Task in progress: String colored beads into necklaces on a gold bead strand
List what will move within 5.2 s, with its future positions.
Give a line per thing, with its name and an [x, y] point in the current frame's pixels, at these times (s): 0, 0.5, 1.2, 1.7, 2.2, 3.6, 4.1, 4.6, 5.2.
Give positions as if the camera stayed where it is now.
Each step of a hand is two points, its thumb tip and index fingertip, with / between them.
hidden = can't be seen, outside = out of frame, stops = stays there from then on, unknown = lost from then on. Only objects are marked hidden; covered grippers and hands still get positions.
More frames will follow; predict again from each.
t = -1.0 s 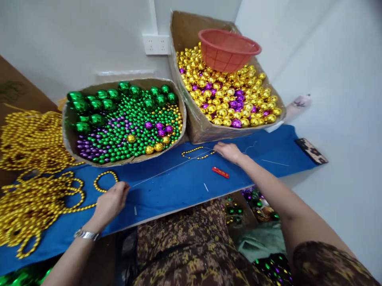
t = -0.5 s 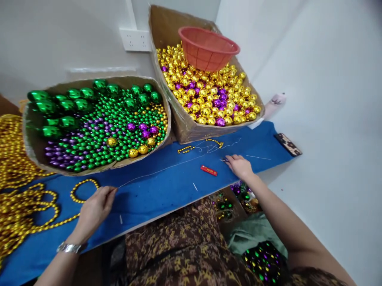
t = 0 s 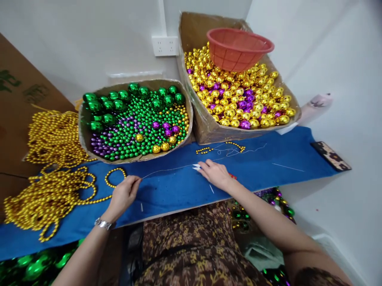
short gold bead strand with white thread: [216, 148] [216, 148] [216, 148] [220, 146] [216, 149] [220, 150] [205, 149] [195, 154] [194, 154]
pink thread snips: [198, 167] [219, 158] [231, 158] [243, 167] [350, 207] [271, 173] [268, 172] stops
long beading needle: [288, 167] [288, 167] [288, 167] [288, 167] [288, 167] [288, 167] [280, 162] [242, 165] [230, 172]
left hand: [141, 181]/[142, 181] [140, 173]/[142, 171] [212, 161]/[213, 160] [236, 152]/[236, 153] [274, 184]/[270, 188] [257, 111]/[248, 110] [225, 146]/[220, 146] [230, 163]/[227, 166] [228, 167]/[227, 166]
right hand: [200, 170]/[200, 164] [215, 159]/[214, 155] [227, 161]/[226, 158] [243, 168]/[243, 170] [329, 204]/[318, 200] [269, 176]/[267, 170] [288, 166]/[283, 164] [259, 167]/[253, 166] [242, 175]/[238, 175]

